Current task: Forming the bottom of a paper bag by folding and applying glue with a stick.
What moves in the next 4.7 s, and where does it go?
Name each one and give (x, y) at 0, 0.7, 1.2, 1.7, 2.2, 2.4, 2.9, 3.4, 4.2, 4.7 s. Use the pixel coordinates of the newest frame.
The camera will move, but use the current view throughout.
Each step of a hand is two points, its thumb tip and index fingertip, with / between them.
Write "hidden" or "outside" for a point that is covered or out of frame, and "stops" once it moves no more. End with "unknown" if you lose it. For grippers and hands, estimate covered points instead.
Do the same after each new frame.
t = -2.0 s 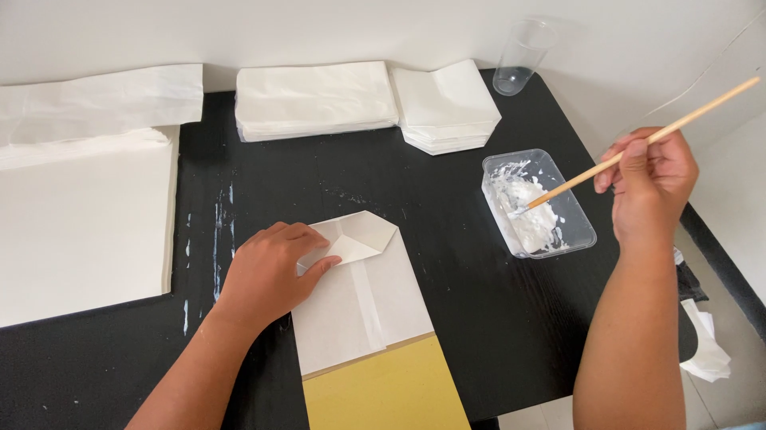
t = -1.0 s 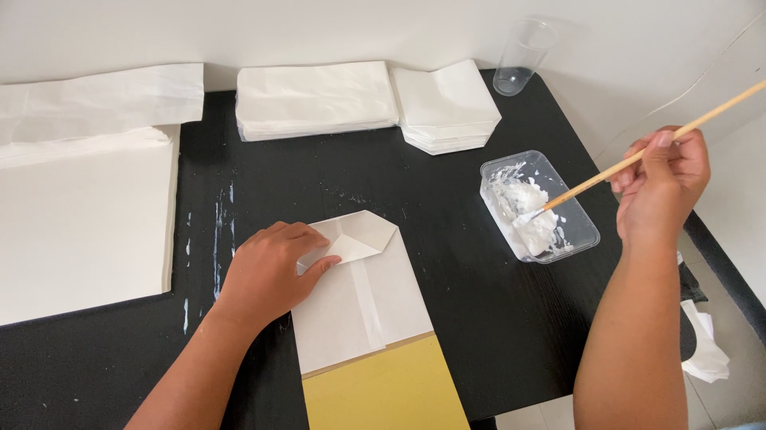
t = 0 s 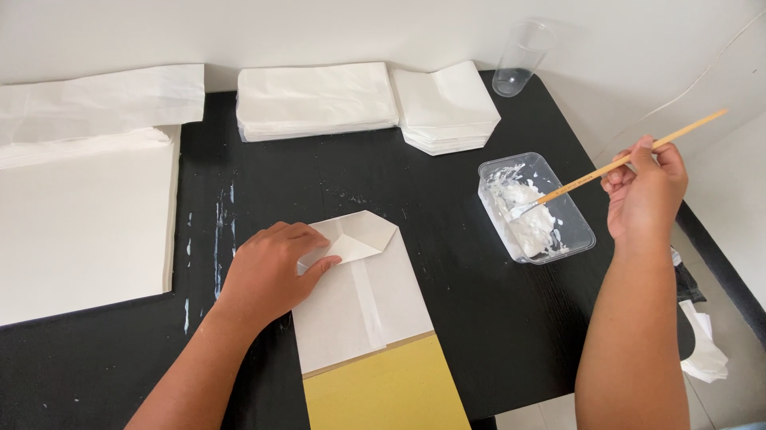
wooden glue brush: (618, 164) (611, 163) (598, 166) (582, 172) (630, 150) (624, 153) (626, 146) (621, 152) (593, 158) (510, 181)
clear plastic glue tub: (535, 208) (531, 210) (527, 210) (520, 213) stops
left hand: (333, 258)/(324, 246) (334, 258)/(325, 244) (335, 257)/(324, 245) (334, 259)/(325, 245) (334, 260)/(325, 245) (334, 259)/(325, 245) (335, 260)/(326, 245) (335, 260)/(326, 244) (349, 267)/(343, 237) (357, 289)/(351, 290)
right hand: (642, 138)/(637, 158) (626, 139)/(621, 158) (622, 140)/(618, 157) (611, 143)/(607, 160) (642, 133)/(630, 144) (621, 144)/(614, 149) (630, 130)/(623, 142) (638, 132)/(632, 145) (653, 131)/(635, 146) (535, 156)/(528, 162)

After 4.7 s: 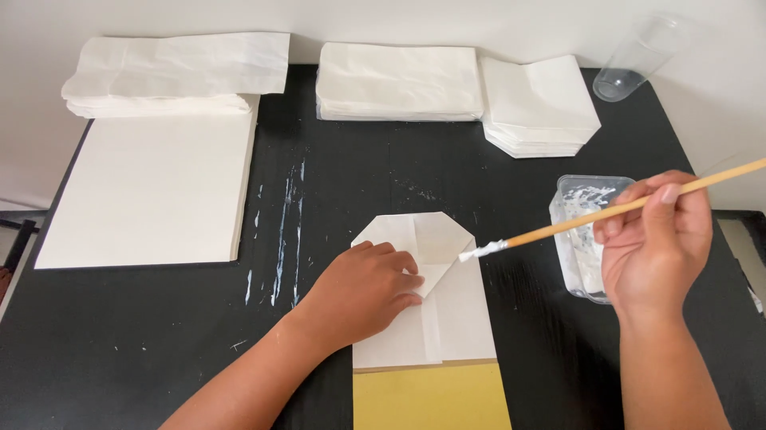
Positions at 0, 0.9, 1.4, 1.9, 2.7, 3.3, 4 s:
wooden glue brush: (622, 208) (572, 225) (552, 233) (539, 232) (540, 231) (542, 231) (547, 226)
left hand: (418, 294)/(411, 293) (407, 292)/(410, 283) (401, 306)/(405, 255) stops
right hand: (665, 184)/(651, 189) (582, 214)/(572, 216) (567, 223)/(559, 222) (535, 233)/(530, 228) (532, 235)/(527, 228) (545, 230)/(538, 224) (555, 215)/(561, 213)

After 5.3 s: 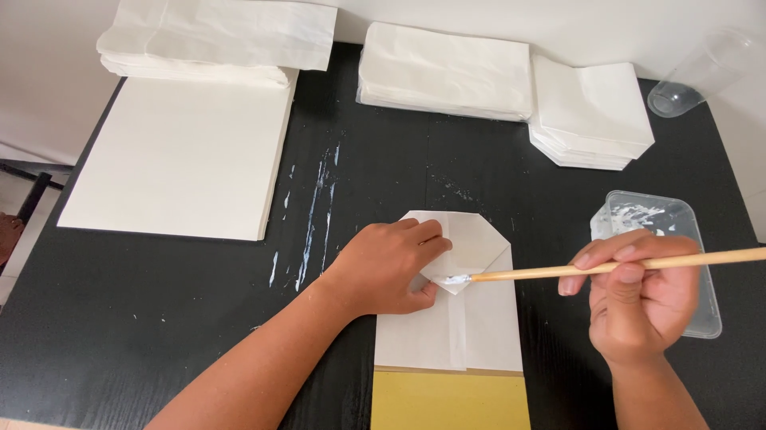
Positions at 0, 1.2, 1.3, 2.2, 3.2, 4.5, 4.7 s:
wooden glue brush: (615, 266) (616, 266) (623, 260) (625, 267) (621, 254) (616, 244) (626, 244)
left hand: (430, 282)/(441, 249) (428, 283)/(442, 245) (428, 284)/(444, 245) (437, 286)/(446, 244) (435, 284)/(446, 244) (441, 287)/(456, 270) (441, 287)/(455, 270)
right hand: (626, 264)/(629, 259) (646, 262)/(645, 250) (657, 247)/(659, 246) (656, 251)/(662, 254) (651, 242)/(654, 242) (632, 217)/(636, 223) (646, 218)/(652, 219)

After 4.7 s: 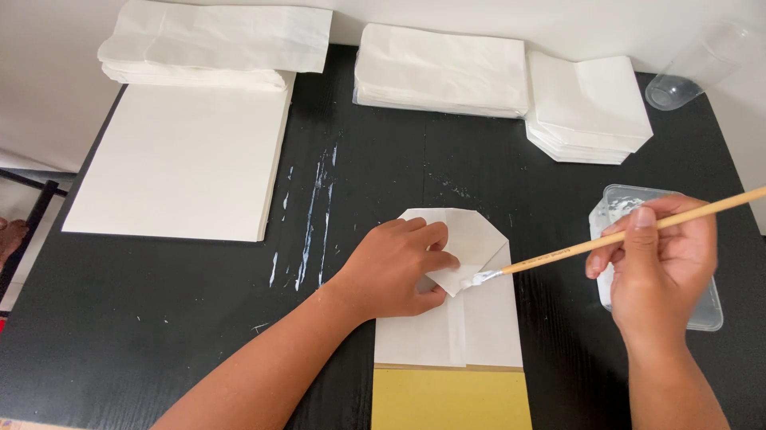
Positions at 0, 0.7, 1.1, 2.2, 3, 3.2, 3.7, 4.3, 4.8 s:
wooden glue brush: (622, 236) (627, 238) (632, 239) (646, 234) (641, 227) (643, 227) (649, 237) (631, 234) (657, 233)
right hand: (641, 210)/(647, 210) (631, 229)/(637, 209) (635, 234)/(638, 212) (675, 203)/(680, 211) (658, 200)/(663, 212) (640, 201)/(658, 215) (665, 208)/(679, 221) (629, 214)/(644, 222) (653, 211)/(676, 219)

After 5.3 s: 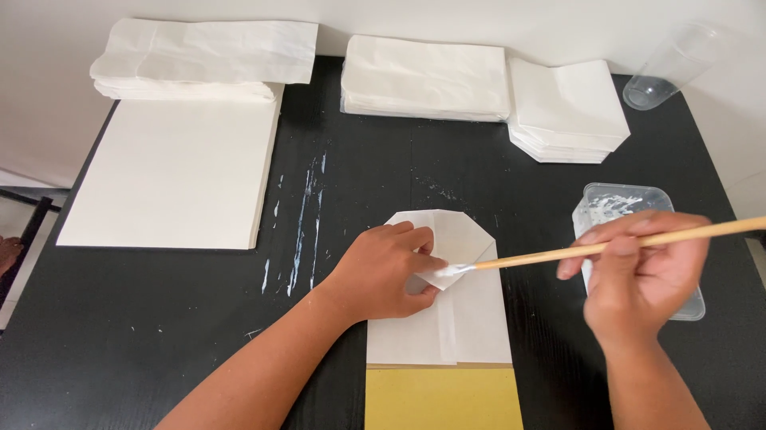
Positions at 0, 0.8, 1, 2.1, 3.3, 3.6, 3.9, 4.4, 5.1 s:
wooden glue brush: (614, 246) (582, 284) (604, 280) (642, 214) (698, 185) (670, 177) stops
left hand: (434, 286)/(448, 268) (429, 288)/(440, 244) (430, 289)/(440, 245) (428, 286)/(439, 253) (419, 275)/(437, 251) (421, 266)/(433, 240) (416, 258)/(431, 235) (410, 260)/(420, 217) (405, 261)/(413, 220)
right hand: (620, 225)/(638, 229) (548, 284)/(545, 280) (599, 285)/(615, 267) (646, 188)/(653, 199) (683, 173)/(707, 154) (707, 174)/(739, 155) (657, 192)/(660, 163) (465, 272)/(469, 201) (442, 289)/(423, 263)

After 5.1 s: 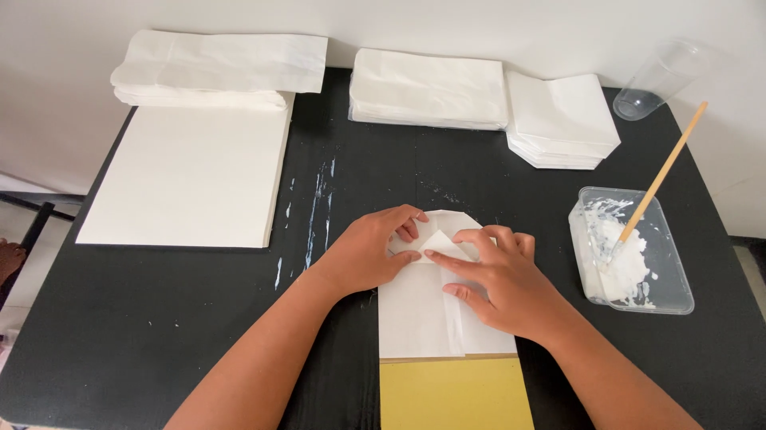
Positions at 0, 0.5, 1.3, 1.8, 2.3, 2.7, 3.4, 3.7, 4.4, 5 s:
left hand: (413, 259)/(421, 220) (414, 259)/(420, 223) (410, 256)/(431, 241) (421, 261)/(428, 235) (413, 269)/(417, 224) (415, 271)/(417, 226) (416, 256)/(425, 241) (415, 258)/(424, 242) (396, 253)/(411, 225) (410, 254)/(431, 237)
right hand: (448, 286)/(430, 262) (443, 269)/(433, 242) (460, 283)/(454, 262) (471, 275)/(466, 260) (426, 291)/(414, 257) (439, 282)/(428, 247) (463, 273)/(456, 257) (467, 274)/(464, 267) (445, 271)/(441, 235) (453, 272)/(441, 245)

